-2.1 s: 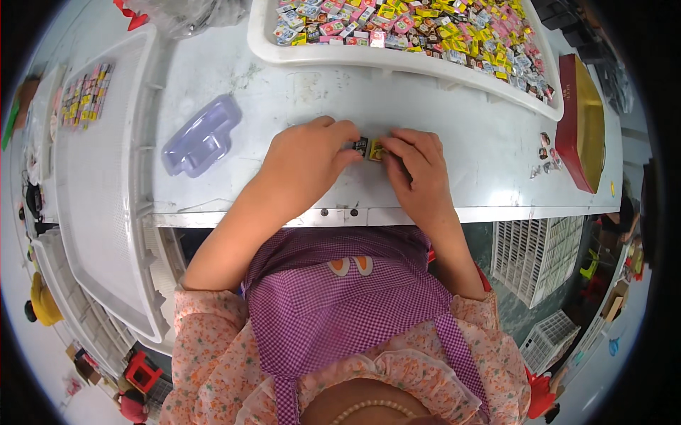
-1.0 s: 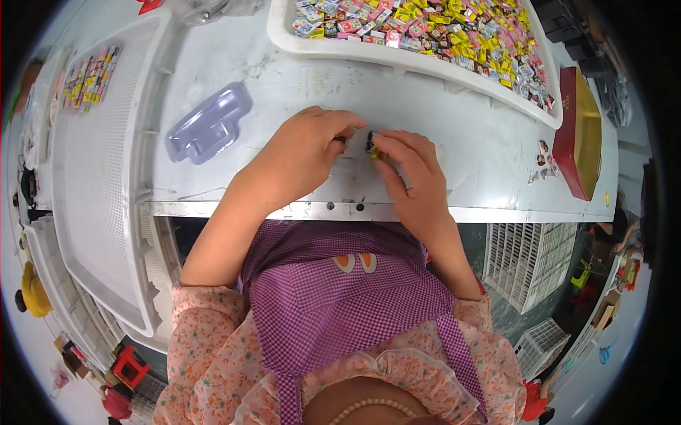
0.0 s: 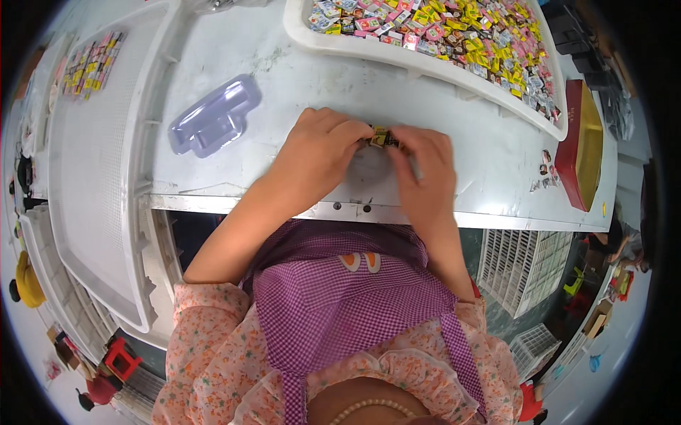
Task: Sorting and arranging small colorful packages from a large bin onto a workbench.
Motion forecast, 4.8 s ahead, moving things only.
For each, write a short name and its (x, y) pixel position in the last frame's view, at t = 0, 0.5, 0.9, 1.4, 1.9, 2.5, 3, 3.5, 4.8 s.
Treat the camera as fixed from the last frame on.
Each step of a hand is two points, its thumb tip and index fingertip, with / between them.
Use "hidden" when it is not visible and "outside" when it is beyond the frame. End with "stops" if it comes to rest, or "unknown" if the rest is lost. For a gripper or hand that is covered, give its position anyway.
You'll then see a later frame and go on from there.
left hand: (353, 144)/(367, 133) (365, 145)/(377, 136) (371, 147)/(378, 141) (371, 146)/(379, 137) (368, 146)/(378, 135) (358, 149)/(370, 133) (460, 44)/(472, 35) (443, 49)/(456, 35) outside
right hand: (394, 154)/(390, 136) (407, 149)/(407, 137) (403, 145)/(401, 133) (401, 148)/(397, 135) (401, 152)/(396, 140) (436, 140)/(443, 119) (473, 56)/(482, 50) (472, 72)/(476, 53) (441, 41)/(431, 29)

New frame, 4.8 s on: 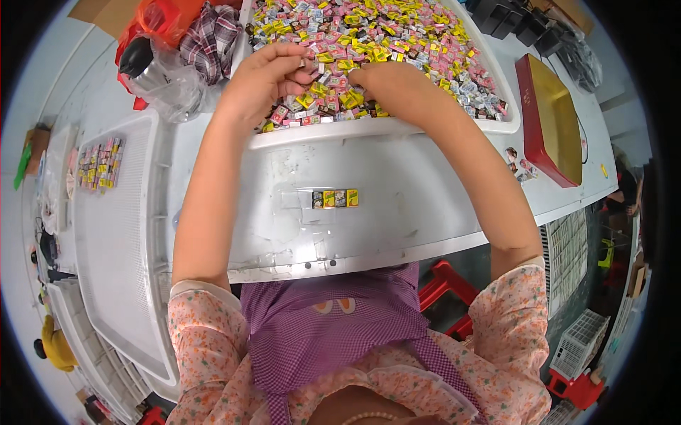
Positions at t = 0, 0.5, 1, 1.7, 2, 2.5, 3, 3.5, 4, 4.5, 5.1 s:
small pale blue package: hidden (398, 64) (403, 72) (412, 86) (416, 94) (387, 190) (369, 195) (365, 195) (328, 205) (281, 187) (292, 188)
small white and blue package: hidden hidden hidden hidden (426, 144) (399, 220) (385, 221) (383, 219) (363, 228) (314, 250) (314, 250)
small yellow package: hidden hidden hidden hidden (407, 103) (381, 195) (369, 198) (356, 202) (342, 205) (359, 190) (366, 186)
left hand: (298, 57)/(304, 55) (334, 109)/(319, 105) (309, 110)/(297, 107) (298, 114)/(296, 107) (270, 113)/(270, 117) (302, 191)/(302, 189) (297, 187)/(298, 182) (307, 189)/(305, 185) (328, 207)/(332, 188) (285, 188)/(281, 180) (293, 189)/(289, 180)
right hand: (369, 91)/(358, 83) (400, 69)/(393, 74) (349, 79)/(352, 67) (334, 73)/(345, 68) (422, 81)/(404, 88) (399, 178)/(381, 185) (375, 184)/(366, 189) (370, 183)/(363, 188) (347, 192)/(337, 193) (364, 187)/(355, 178) (373, 184)/(364, 172)

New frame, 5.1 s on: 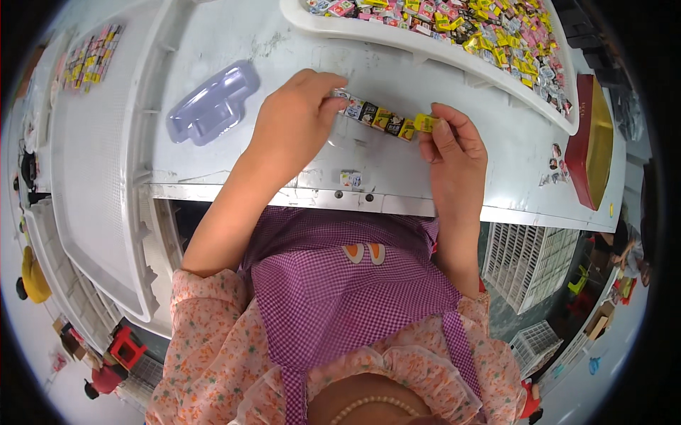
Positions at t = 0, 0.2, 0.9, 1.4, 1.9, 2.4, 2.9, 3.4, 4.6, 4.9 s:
small yellow package: (426, 123) (450, 127) (462, 121) (447, 120) (447, 119) (447, 118) (449, 115) (449, 116) (434, 131) hidden
small pink package: hidden hidden hidden hidden hidden outside (343, 53) (321, 96) hidden hidden
small pink package: hidden hidden hidden hidden hidden hidden (328, 50) (305, 94) hidden hidden
left hand: (339, 100)/(336, 89) (287, 60)/(318, 64) (367, 25)/outside outside outside outside (338, 55)/(340, 41) (318, 111)/(316, 91) (285, 140)/(326, 93) (290, 140)/(321, 96)
right hand: (436, 123)/(427, 108) (461, 124)/(447, 108) (439, 101)/(445, 92) (423, 101)/(430, 95) (423, 100)/(429, 95) (421, 99)/(427, 94) (425, 98)/(429, 93) (421, 100)/(428, 95) (413, 110)/(417, 98) (360, 133)/(339, 101)

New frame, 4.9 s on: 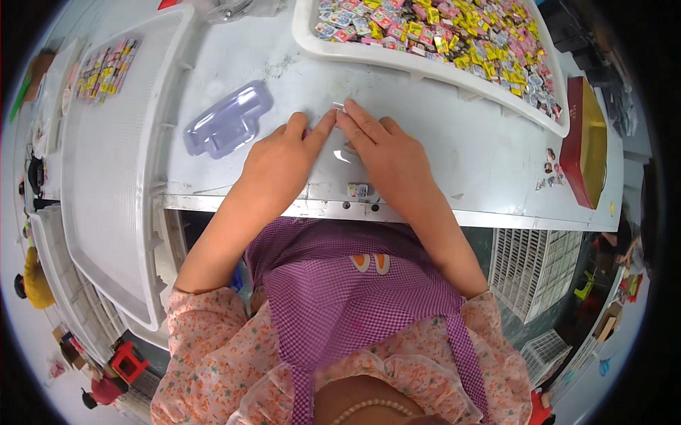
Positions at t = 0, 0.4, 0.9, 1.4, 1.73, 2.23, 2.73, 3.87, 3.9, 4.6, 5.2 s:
small yellow package: hidden hidden hidden (398, 155) (392, 156) (383, 157) (373, 158) (358, 150) stops
small pink package: hidden (336, 109) (337, 116) (316, 124) stops
left hand: (297, 156)/(325, 113) (299, 156)/(327, 112) (300, 152)/(325, 114) (357, 150)/(359, 136) (353, 153)/(357, 143) (350, 162)/(355, 149) (352, 166)/(357, 151) (341, 175)/(350, 157) (341, 176)/(350, 156) (336, 182)/(350, 156) (328, 158)/(333, 134)
right hand: (362, 148)/(342, 118) (367, 148)/(343, 118) (373, 142)/(350, 117) (393, 162)/(396, 143) (380, 166)/(378, 150) (386, 160)/(369, 139) (382, 166)/(370, 143) (377, 170)/(375, 150) (378, 170)/(377, 151) (378, 177)/(373, 146) (453, 59)/(455, 54)

